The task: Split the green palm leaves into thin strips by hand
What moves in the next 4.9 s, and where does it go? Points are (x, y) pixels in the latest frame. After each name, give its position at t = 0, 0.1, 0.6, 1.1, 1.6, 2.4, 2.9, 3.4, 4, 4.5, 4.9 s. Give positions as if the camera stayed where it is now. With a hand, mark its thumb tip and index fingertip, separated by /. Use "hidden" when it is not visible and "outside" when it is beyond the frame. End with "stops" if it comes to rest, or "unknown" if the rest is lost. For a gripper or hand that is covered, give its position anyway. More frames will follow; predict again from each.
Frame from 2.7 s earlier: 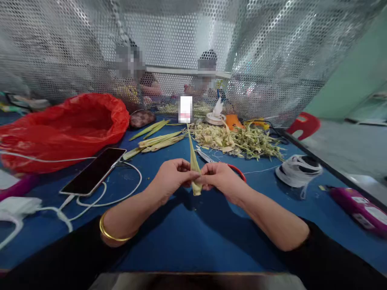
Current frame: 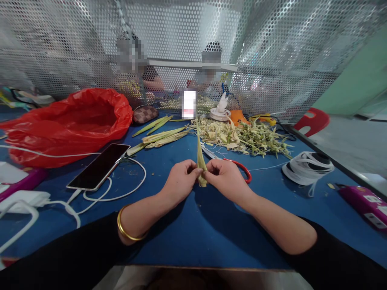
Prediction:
green palm leaf: (201, 159) (201, 159) (202, 155) (202, 155) (205, 150) (211, 142) (230, 142) (219, 176) (235, 185) (236, 190) (232, 200)
left hand: (204, 169)/(199, 175) (202, 170)/(199, 176) (206, 165)/(201, 172) (209, 167)/(202, 168) (208, 162)/(203, 168) (195, 172)/(188, 175) (206, 180)/(202, 180) (209, 161)/(206, 173) (213, 167)/(207, 179) (214, 172)/(207, 183) (212, 165)/(209, 178)
right hand: (205, 173)/(211, 179) (205, 173)/(209, 179) (206, 170)/(207, 176) (206, 168)/(206, 173) (212, 164)/(213, 169) (225, 149)/(222, 150) (230, 138)/(226, 144) (210, 156)/(212, 163) (218, 148)/(217, 157) (216, 149)/(216, 156) (207, 158)/(210, 167)

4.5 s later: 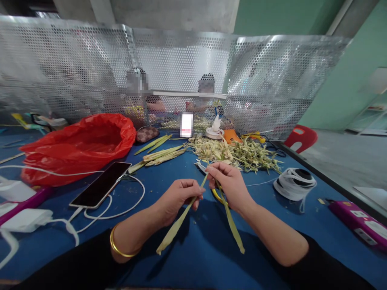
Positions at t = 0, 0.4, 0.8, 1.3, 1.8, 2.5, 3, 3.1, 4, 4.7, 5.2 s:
green palm leaf: (226, 205) (223, 216) (233, 214) (242, 197) (214, 206) (195, 177) (195, 177) (195, 178) (199, 175) stops
thin palm leaf strip: hidden hidden (177, 229) (181, 221) (173, 222) stops
left hand: (207, 189)/(201, 199) (205, 182)/(203, 194) (203, 181)/(201, 192) (196, 174)/(196, 183) (206, 188)/(203, 192) (200, 181)/(195, 184) (200, 180)/(196, 182) (199, 178)/(195, 181) (202, 181)/(199, 187) stops
right hand: (208, 167)/(209, 173) (201, 175)/(204, 184) (211, 167)/(215, 176) (233, 154)/(234, 158) (216, 161)/(221, 166) (199, 191)/(199, 189) (197, 192)/(199, 193) (196, 191)/(198, 190) (199, 187)/(201, 188) (202, 191)/(204, 193) (201, 188)/(202, 189)

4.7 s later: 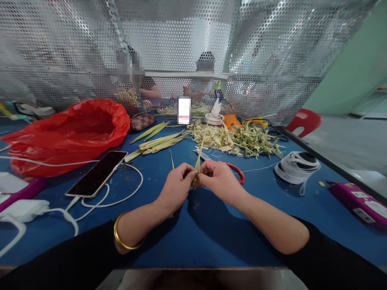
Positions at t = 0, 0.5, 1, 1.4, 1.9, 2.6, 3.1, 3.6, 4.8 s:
left hand: (197, 171)/(196, 178) (197, 169)/(195, 175) (201, 168)/(197, 172) (200, 167)/(197, 170) (202, 170)/(199, 174) (194, 159)/(198, 168) (200, 164)/(198, 173) (199, 167)/(199, 174) (197, 162)/(196, 174)
right hand: (200, 177)/(202, 179) (199, 174)/(200, 176) (197, 169)/(200, 173) (199, 168)/(200, 171) (198, 167)/(201, 172) (200, 168)/(203, 172) (195, 167)/(202, 177) (198, 170)/(203, 176) (196, 169)/(200, 178)

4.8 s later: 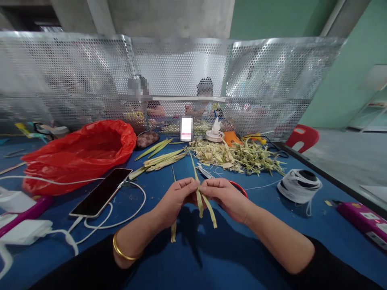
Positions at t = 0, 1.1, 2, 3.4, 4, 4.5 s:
green palm leaf: (198, 184) (200, 188) (199, 190) (204, 191) (209, 195) (207, 203)
left hand: (201, 180)/(200, 193) (203, 183)/(200, 190) (204, 190)/(198, 192) (204, 189)/(202, 194) (204, 187)/(203, 194) (203, 185)/(199, 194)
right hand: (200, 188)/(204, 197) (197, 191)/(208, 198) (196, 196)/(204, 197) (204, 192)/(206, 195) (204, 193)/(206, 193) (199, 193)/(203, 198)

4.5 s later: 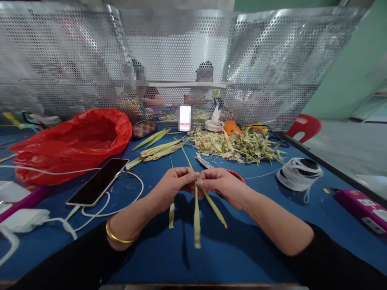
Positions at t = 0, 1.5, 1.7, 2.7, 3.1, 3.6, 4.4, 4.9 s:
green palm leaf: (204, 192) (211, 195) (218, 194) (224, 195) (223, 207) (232, 207) (238, 205) (238, 196)
thin palm leaf strip: hidden hidden hidden hidden hidden hidden (200, 227) (187, 228)
left hand: (201, 174)/(197, 183) (199, 176)/(196, 182) (199, 174)/(193, 181) (198, 174)/(193, 179) (197, 173)/(195, 179) (201, 174)/(196, 179) (197, 172)/(191, 177) (199, 178)/(191, 182)
right hand: (196, 183)/(200, 187) (197, 178)/(201, 185) (200, 179)/(202, 185) (203, 177)/(204, 183) (196, 177)/(201, 186) (202, 177)/(205, 184) (209, 168)/(211, 173) (223, 156)/(226, 159)

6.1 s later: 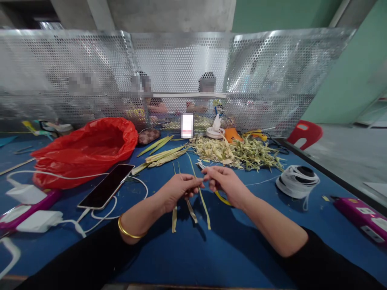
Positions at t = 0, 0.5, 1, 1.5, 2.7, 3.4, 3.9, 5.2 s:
green palm leaf: (202, 197) (185, 200) (187, 200) (187, 204) stops
thin palm leaf strip: (189, 205) (182, 202) (179, 200) (181, 207) stops
wide yellowish-brown palm leaf: hidden hidden hidden (178, 151) (177, 146) (191, 166) (205, 187) (207, 189)
left hand: (204, 179)/(201, 189) (183, 178)/(176, 182) (185, 185)/(185, 187) (174, 149)/(177, 151) (163, 124)/(165, 124) (202, 163)/(196, 162) (215, 175)/(212, 176) (208, 170)/(203, 176)
right hand: (204, 169)/(204, 175) (192, 202)/(193, 205) (196, 214)/(192, 215) (199, 220)/(190, 217) (198, 182)/(197, 182) (201, 179)/(200, 184) (207, 165)/(206, 171) (210, 164)/(211, 168)

